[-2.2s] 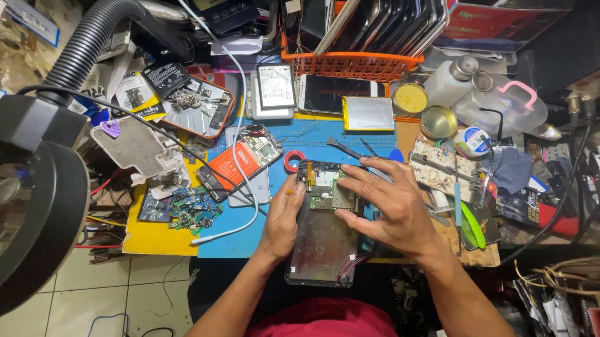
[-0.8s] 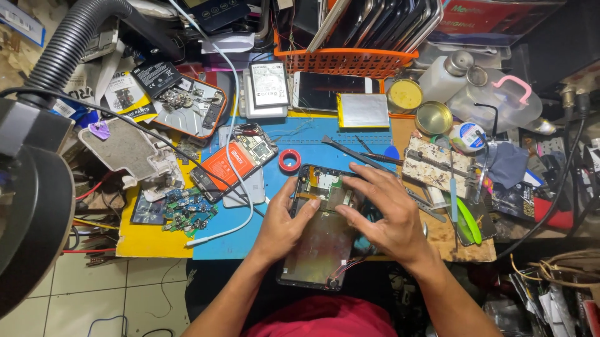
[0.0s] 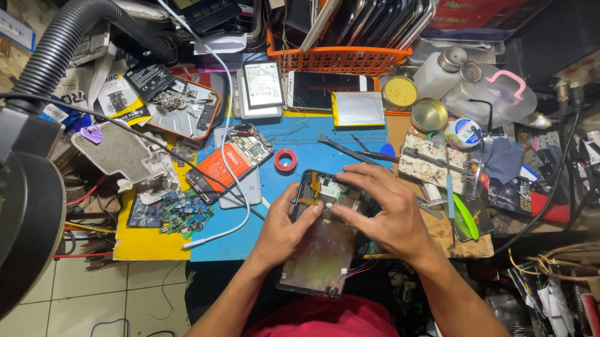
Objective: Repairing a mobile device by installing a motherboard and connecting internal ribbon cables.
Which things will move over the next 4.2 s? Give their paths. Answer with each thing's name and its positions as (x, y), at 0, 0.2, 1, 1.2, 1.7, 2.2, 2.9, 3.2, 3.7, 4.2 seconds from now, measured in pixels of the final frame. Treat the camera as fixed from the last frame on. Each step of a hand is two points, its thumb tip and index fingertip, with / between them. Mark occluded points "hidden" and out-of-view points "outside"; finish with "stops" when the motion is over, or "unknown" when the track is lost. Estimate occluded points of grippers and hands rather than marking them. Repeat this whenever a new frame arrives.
opened tablet with green motherboard: (322, 234) (322, 234) (327, 242) (326, 241) (324, 239) (329, 243) (332, 250) (330, 252) (318, 238) (321, 231)
left hand: (320, 203)/(324, 189) (321, 202)/(323, 189) (331, 215)/(332, 205) (331, 214)/(330, 208) (324, 209)/(322, 205) (332, 214)/(328, 212) (331, 226)/(336, 215) (327, 219)/(330, 221) (315, 193)/(316, 200) (314, 185)/(314, 196)
right hand: (336, 204)/(337, 177) (334, 208)/(336, 179) (343, 190)/(336, 183) (340, 194)/(334, 182) (356, 200)/(353, 182) (347, 203)/(343, 187) (345, 215)/(343, 203) (350, 213)/(345, 200) (362, 195)/(357, 173) (355, 207)/(360, 188)

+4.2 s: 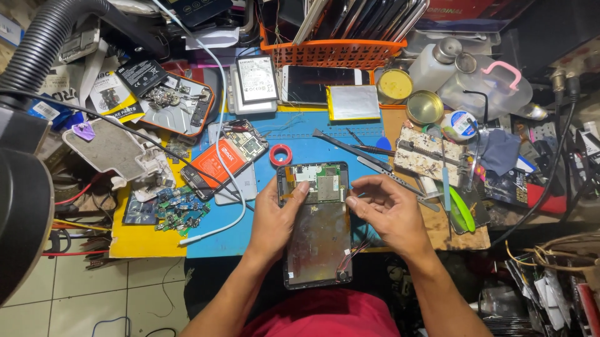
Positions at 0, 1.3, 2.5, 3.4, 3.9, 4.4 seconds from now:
opened tablet with green motherboard: (316, 225) (319, 227) (343, 241) (340, 240) (340, 235) (339, 196)
left hand: (309, 179)/(309, 190) (303, 187)/(306, 188) (326, 216)/(328, 218) (326, 215)/(328, 219) (327, 211)/(327, 216) (320, 171)/(320, 176)
right hand: (350, 201)/(356, 182) (344, 201)/(346, 178) (340, 209)/(334, 202) (340, 204)/(329, 190) (338, 195)/(332, 188) (334, 157)/(330, 147)

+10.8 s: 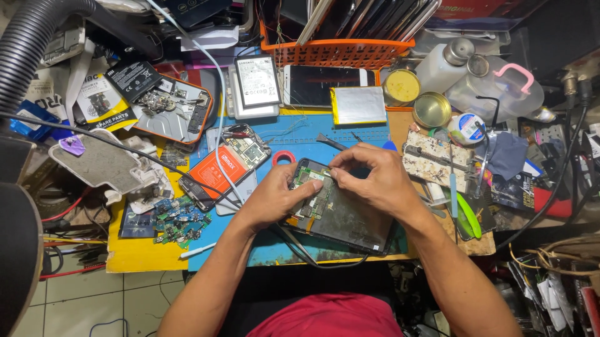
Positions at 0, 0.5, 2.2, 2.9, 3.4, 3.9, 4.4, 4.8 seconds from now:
opened tablet with green motherboard: (340, 207) (339, 208) (346, 211) (346, 211) (345, 207) (343, 193) (330, 214) (337, 228)
right hand: (334, 175)/(332, 164) (340, 178)/(327, 169) (456, 177)/(452, 165) unknown

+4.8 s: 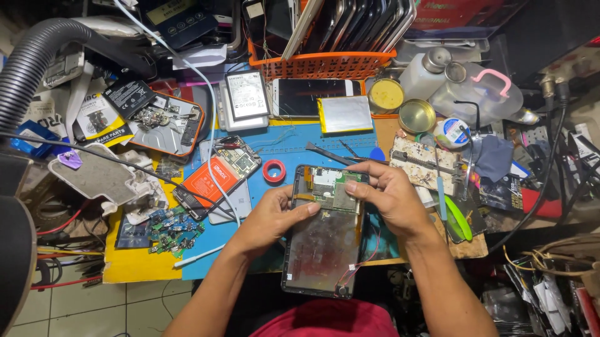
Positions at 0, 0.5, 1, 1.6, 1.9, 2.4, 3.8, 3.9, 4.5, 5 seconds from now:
opened tablet with green motherboard: (325, 231) (344, 212) (327, 206) (314, 223) (305, 225) stops
precision screwdriver: (368, 161) (368, 161) (368, 161) (368, 161) (369, 160) (378, 143) (362, 170) (361, 171) (390, 179) (386, 179)
left hand: (323, 201)/(326, 197) (298, 239)/(289, 224) (330, 262)/(306, 186) (314, 267)/(313, 204) (317, 275)/(313, 206) (350, 264)/(341, 215) (346, 256)/(341, 215) (346, 256)/(341, 215) (345, 254)/(341, 215) (342, 250)/(341, 215)
right hand: (346, 186)/(342, 168) (384, 182)/(388, 167) (370, 201)/(377, 189) (356, 221)/(361, 213) (375, 175)/(373, 160) (374, 147)/(373, 138) (357, 168)/(358, 167) (353, 167)/(356, 167) (392, 174)/(394, 174) (387, 172)/(399, 170)

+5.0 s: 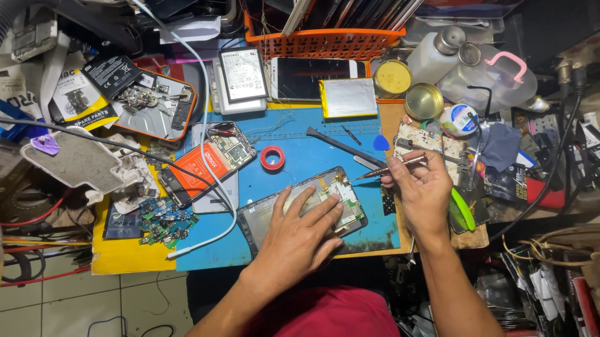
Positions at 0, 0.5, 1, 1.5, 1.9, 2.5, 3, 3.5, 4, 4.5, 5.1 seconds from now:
precision screwdriver: (390, 168) (386, 168) (386, 168) (385, 168) (383, 171) (371, 169) (366, 166) (368, 163) stops
right hand: (391, 161)/(403, 159) (390, 158)/(402, 157) (390, 158)/(403, 158) (386, 162)/(402, 159) (377, 168)/(393, 161) (355, 173)/(362, 147) (358, 172)/(354, 148) (353, 171)/(355, 134) (359, 172)/(357, 134) (353, 168)/(358, 139) (359, 169)/(360, 140)

